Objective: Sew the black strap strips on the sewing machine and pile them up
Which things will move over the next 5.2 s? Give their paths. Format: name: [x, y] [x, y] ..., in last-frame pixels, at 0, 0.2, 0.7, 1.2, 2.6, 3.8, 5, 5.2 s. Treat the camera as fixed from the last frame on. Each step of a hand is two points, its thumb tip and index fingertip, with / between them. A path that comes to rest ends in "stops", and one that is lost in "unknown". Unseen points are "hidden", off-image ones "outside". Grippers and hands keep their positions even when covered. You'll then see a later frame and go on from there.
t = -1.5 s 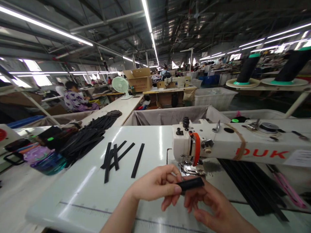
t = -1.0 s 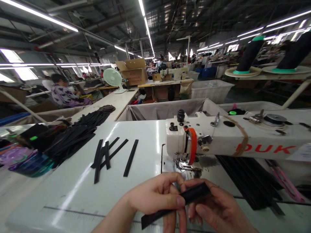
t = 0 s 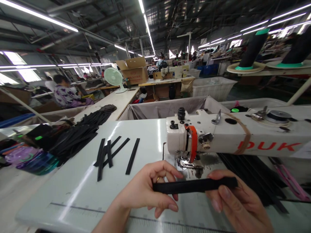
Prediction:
black strap strip: [195, 186] [195, 185] [199, 184] [175, 175] [118, 152] stops
black strap strip: hidden hidden hidden hidden [183, 190] [181, 191] [179, 171] [179, 169]
left hand: [178, 214]/[178, 181] [178, 207]/[175, 180] [177, 208]/[174, 181] [166, 167]/[173, 174] [189, 179]/[182, 186] [177, 170]/[181, 176] stops
right hand: [222, 184]/[210, 179] [223, 184]/[212, 177] [220, 184]/[212, 176] [189, 199]/[181, 194] [199, 210]/[183, 200] [188, 189]/[177, 182] [191, 185]/[179, 182] [190, 179]/[180, 173]

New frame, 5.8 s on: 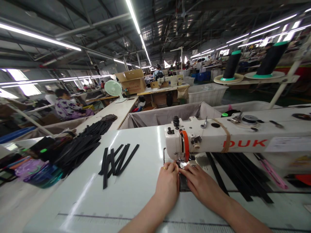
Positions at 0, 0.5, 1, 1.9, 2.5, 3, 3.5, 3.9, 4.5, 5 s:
black strap strip: [178, 166] [178, 166] [175, 164] [182, 203] [185, 200] [186, 198] [183, 190] [180, 177] [178, 168] [177, 166]
left hand: [177, 173]/[182, 170] [179, 171]/[183, 173] [174, 162]/[176, 163] [175, 174]/[176, 171] [177, 172]/[179, 173] [176, 170]/[179, 173] [176, 169]/[180, 172] [176, 170]/[181, 173] [177, 174]/[181, 182] [177, 172]/[180, 180]
right hand: [190, 178]/[179, 171] [190, 178]/[180, 172] [189, 179]/[180, 173] [191, 189]/[178, 185] [193, 186]/[178, 181] [191, 185]/[179, 182] [190, 182]/[180, 181] [188, 191]/[183, 194] [186, 179]/[181, 177] [186, 179]/[182, 175]

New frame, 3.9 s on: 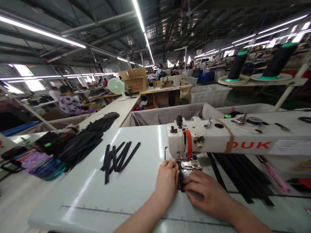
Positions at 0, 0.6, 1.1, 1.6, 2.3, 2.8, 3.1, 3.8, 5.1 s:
black strap strip: [181, 176] [179, 167] [178, 166] [173, 162] [128, 160] stops
black strap strip: [217, 175] [217, 175] [217, 175] [217, 175] [215, 195] [184, 185] [184, 191] [184, 191] [182, 181]
left hand: [177, 169]/[182, 172] [178, 173]/[181, 181] [178, 171]/[180, 180] [181, 168]/[178, 162] [188, 176]/[187, 173] [175, 168]/[173, 159] [177, 172]/[181, 175] [177, 171]/[183, 173] [177, 173]/[182, 176]
right hand: [189, 190]/[184, 193] [187, 179]/[182, 176] [187, 178]/[182, 175] [200, 169]/[195, 168] [198, 183]/[199, 183] [195, 190]/[179, 185] [195, 191]/[179, 183] [193, 187]/[178, 180] [191, 183]/[179, 182]

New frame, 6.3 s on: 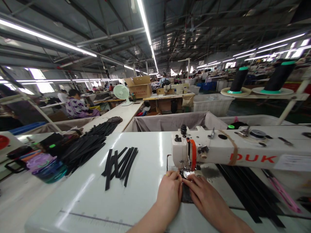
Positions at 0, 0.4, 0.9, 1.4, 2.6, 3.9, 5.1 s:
black strap strip: [182, 175] [182, 175] [182, 174] [182, 175] [168, 161] [187, 207] [185, 202]
left hand: [181, 182]/[186, 183] [181, 183]/[185, 179] [182, 181]/[187, 181] [182, 181]/[187, 183] [170, 167]/[175, 169] [180, 181]/[180, 174] [181, 179]/[182, 177]
right hand: [192, 189]/[182, 180] [193, 190]/[182, 182] [193, 190]/[182, 182] [193, 189]/[182, 182] [194, 191]/[183, 183] [198, 200]/[182, 191] [197, 201]/[181, 191]

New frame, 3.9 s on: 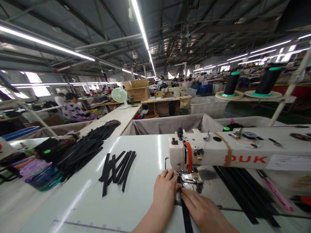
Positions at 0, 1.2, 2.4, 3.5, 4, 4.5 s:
black strap strip: [186, 210] [183, 206] [185, 205] [180, 181] [180, 179] [179, 178]
left hand: [178, 184]/[179, 177] [179, 182]/[180, 180] [179, 186]/[186, 186] [179, 190]/[183, 195] [179, 187]/[181, 194] [178, 186]/[182, 191]
right hand: [196, 203]/[180, 194] [195, 203]/[180, 194] [191, 194]/[180, 190] [189, 195]/[182, 191] [190, 193]/[182, 189] [190, 193]/[182, 188]

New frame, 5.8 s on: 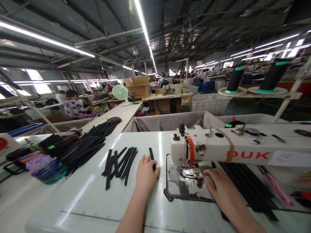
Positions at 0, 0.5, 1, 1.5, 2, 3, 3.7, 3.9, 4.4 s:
black strap strip: [153, 162] [133, 165] stops
black strap strip: [216, 184] [197, 192] [185, 201] [186, 212] [182, 205] [183, 206] [184, 203] [183, 202] [186, 201]
left hand: [158, 168]/[157, 163] [195, 187]/[192, 192] [183, 185]/[180, 178] [180, 179]/[179, 171] [177, 177]/[179, 171] stops
right hand: [209, 177]/[206, 176] [198, 193]/[196, 196] [192, 197]/[181, 193] [198, 199]/[181, 190] [194, 194]/[179, 186] [193, 195]/[179, 187] [193, 196]/[180, 187] [193, 195]/[180, 189] [192, 191]/[181, 189]

